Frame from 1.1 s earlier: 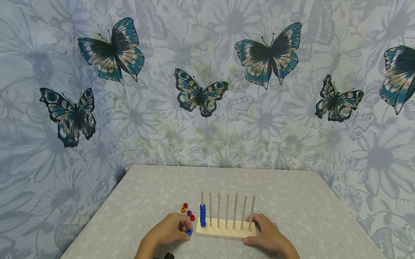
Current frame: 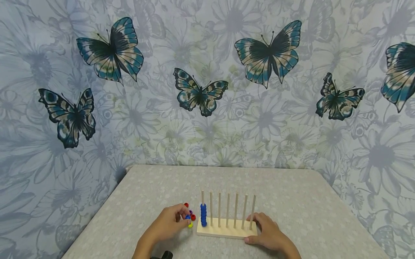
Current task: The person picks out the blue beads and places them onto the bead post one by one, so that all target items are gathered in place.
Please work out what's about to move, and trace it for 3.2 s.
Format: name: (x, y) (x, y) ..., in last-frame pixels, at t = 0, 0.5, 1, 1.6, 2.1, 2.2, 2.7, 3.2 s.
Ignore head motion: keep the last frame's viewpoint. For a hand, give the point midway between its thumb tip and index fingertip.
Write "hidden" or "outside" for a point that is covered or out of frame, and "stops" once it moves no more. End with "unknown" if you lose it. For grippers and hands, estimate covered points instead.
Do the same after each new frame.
blue bead: (188, 217) (185, 206) (183, 198) (188, 186) (193, 181) (195, 181) (200, 184) (203, 188)
left hand: (185, 218) (183, 207) (182, 198) (186, 187) (191, 182) (192, 181) (197, 184) (200, 189)

